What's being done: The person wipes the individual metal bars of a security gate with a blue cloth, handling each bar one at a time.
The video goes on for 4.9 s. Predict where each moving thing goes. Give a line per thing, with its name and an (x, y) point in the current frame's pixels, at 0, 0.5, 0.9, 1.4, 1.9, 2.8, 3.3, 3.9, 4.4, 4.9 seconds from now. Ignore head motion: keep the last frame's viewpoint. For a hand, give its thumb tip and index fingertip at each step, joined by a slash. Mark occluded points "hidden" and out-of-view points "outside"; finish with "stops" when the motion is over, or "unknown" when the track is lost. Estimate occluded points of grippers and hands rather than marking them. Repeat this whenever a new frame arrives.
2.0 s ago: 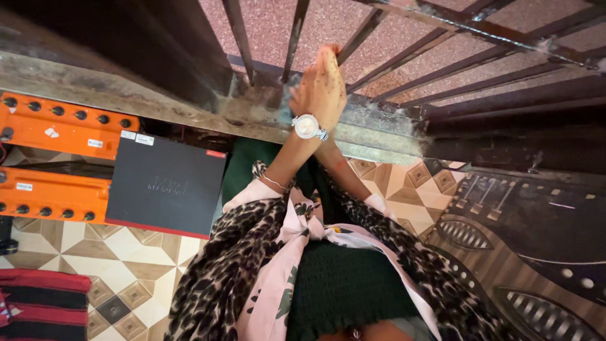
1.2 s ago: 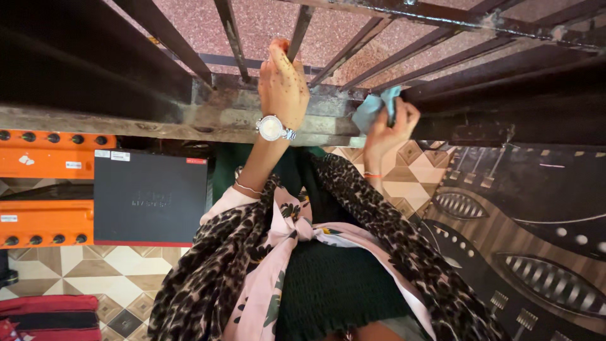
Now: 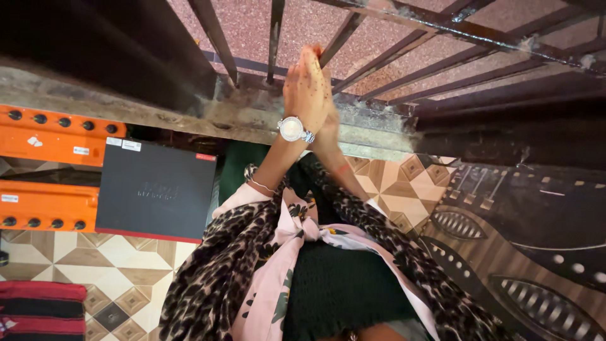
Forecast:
blue cloth: hidden (395, 114) (245, 88) (337, 104) (387, 113) (373, 70) (338, 94) (341, 30) (340, 27) (313, 76)
left hand: (324, 68)/(318, 52) (319, 69)/(313, 53) (325, 70)/(319, 52) (321, 70)/(318, 53) (323, 71)/(320, 54) (323, 66)/(319, 48) (331, 114)/(326, 93) (341, 41)/(317, 8) (347, 38)/(324, 2) (295, 66)/(297, 53)
right hand: (307, 111)/(317, 89) (391, 128)/(401, 114) (257, 105)/(246, 89) (336, 117)/(338, 104) (374, 116)/(383, 117) (361, 79)/(373, 67) (362, 130)/(344, 105) (400, 55)/(374, 49) (393, 58)/(368, 53) (394, 55)/(370, 50)

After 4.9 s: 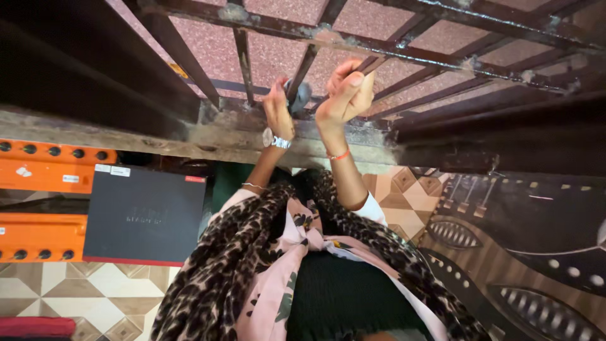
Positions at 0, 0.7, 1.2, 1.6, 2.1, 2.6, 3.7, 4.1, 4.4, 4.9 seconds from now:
blue cloth: (298, 95) (297, 73) (300, 56) (294, 78) (286, 96) (279, 108) (328, 89) (376, 92) (356, 66) (317, 105)
left hand: (280, 87)/(283, 75) (306, 89)/(285, 65) (316, 62)/(273, 45) (306, 91)/(288, 77) (291, 108)/(277, 96) (286, 119)/(272, 111) (332, 107)/(317, 88) (323, 122)/(322, 106) (310, 67)/(303, 47) (309, 65)/(292, 37)
right hand: (364, 74)/(344, 70) (362, 73)/(343, 72) (353, 74)/(336, 70) (361, 73)/(343, 71) (363, 78)/(344, 73) (361, 77)/(342, 75) (337, 126)/(337, 119) (375, 106)/(405, 94) (345, 76)/(365, 70) (310, 126)/(315, 118)

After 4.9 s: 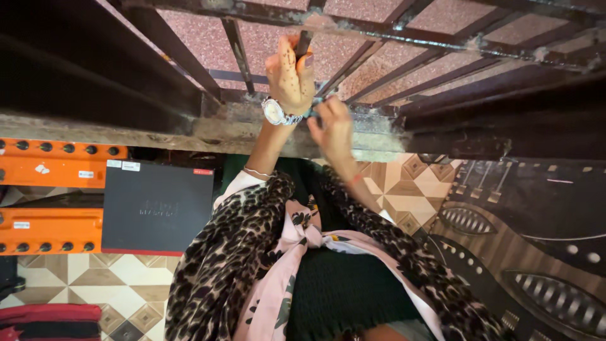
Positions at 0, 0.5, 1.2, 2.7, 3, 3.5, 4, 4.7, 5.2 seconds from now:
blue cloth: (318, 98) (412, 65) (339, 101) (384, 118) (387, 119) (368, 117) (334, 113) (324, 104) (312, 110)
left hand: (307, 58)/(288, 30) (306, 54)/(297, 36) (308, 57)/(302, 44) (306, 62)/(298, 40) (306, 57)/(299, 37) (307, 55)/(299, 41) (306, 56)/(300, 39) (299, 52)/(284, 24) (300, 54)/(283, 29)
right hand: (312, 120)/(317, 112) (408, 83)/(418, 74) (332, 116)/(339, 101) (377, 126)/(394, 111) (371, 136)/(380, 119) (342, 119)/(360, 105) (327, 131)/(327, 114) (302, 130)/(301, 112) (296, 141)/(293, 127)

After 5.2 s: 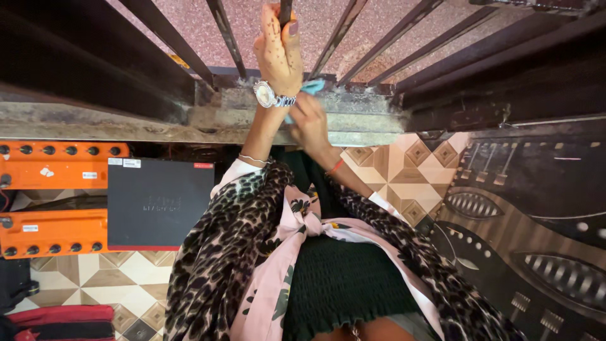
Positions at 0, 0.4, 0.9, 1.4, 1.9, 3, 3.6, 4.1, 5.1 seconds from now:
blue cloth: (309, 90) (253, 95) (237, 94) (253, 101) (252, 101) (256, 102) (245, 96) (378, 106) (323, 105)
left hand: (290, 25)/outside (293, 21)/(286, 5) (287, 26)/(276, 3) (288, 23)/(278, 3) (287, 24)/outside (293, 26)/(277, 2) (296, 30)/(278, 3) (295, 29)/(284, 10) (297, 35)/(278, 10)
right hand: (293, 123)/(290, 108) (265, 107)/(264, 90) (241, 99)/(242, 88) (265, 115)/(264, 100) (267, 114)/(262, 102) (271, 118)/(268, 104) (256, 117)/(246, 102) (356, 119)/(370, 99) (321, 116)/(325, 95)

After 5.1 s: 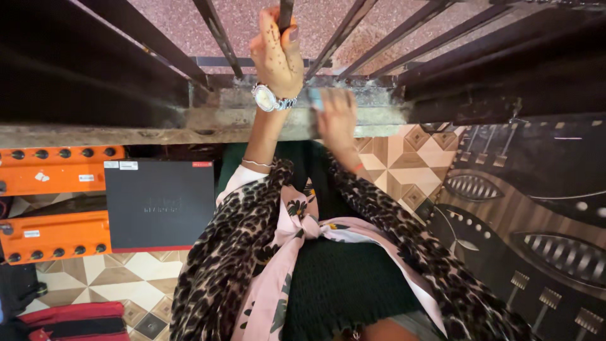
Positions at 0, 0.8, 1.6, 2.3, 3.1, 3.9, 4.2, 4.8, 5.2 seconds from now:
blue cloth: (320, 99) (233, 82) (368, 98) (237, 84) (341, 98) (355, 97) (360, 97) (243, 94) (245, 102)
left hand: (291, 30)/(269, 4) (290, 28)/(268, 2) (290, 29)/(268, 2) (293, 25)/outside (292, 23)/outside (291, 26)/(277, 4) stops
right hand: (318, 110)/(322, 88) (220, 123)/(217, 90) (347, 108)/(367, 87) (222, 125)/(218, 92) (314, 119)/(331, 87) (260, 123)/(266, 95) (331, 109)/(356, 86) (235, 136)/(235, 93) (251, 131)/(247, 92)

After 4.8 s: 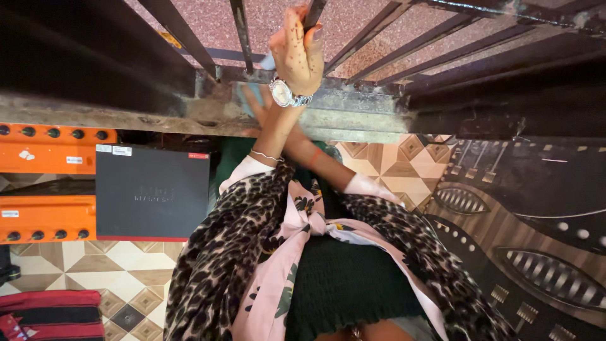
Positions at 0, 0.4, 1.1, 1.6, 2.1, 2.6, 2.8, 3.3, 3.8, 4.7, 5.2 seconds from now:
blue cloth: (256, 89) (257, 97) (341, 100) (250, 78) (375, 105) (328, 94) (253, 81) (316, 101) (348, 101) (360, 104) (367, 106)
left hand: (316, 26)/(308, 5) (317, 28)/(309, 6) (316, 27)/(305, 5) (319, 27)/(302, 6) (317, 32)/(295, 1) (319, 28)/(299, 1) (318, 24)/(310, 5) (318, 26)/(309, 6) (318, 25)/(312, 6) (316, 29)/(295, 0) (319, 24)/(311, 8)
right hand: (244, 130)/(248, 87) (260, 127)/(260, 88) (302, 135)/(334, 92) (231, 138)/(235, 85) (332, 130)/(372, 95) (280, 132)/(290, 95) (231, 142)/(238, 88) (292, 134)/(306, 95) (312, 135)/(342, 93) (272, 126)/(277, 92) (321, 132)/(357, 98)

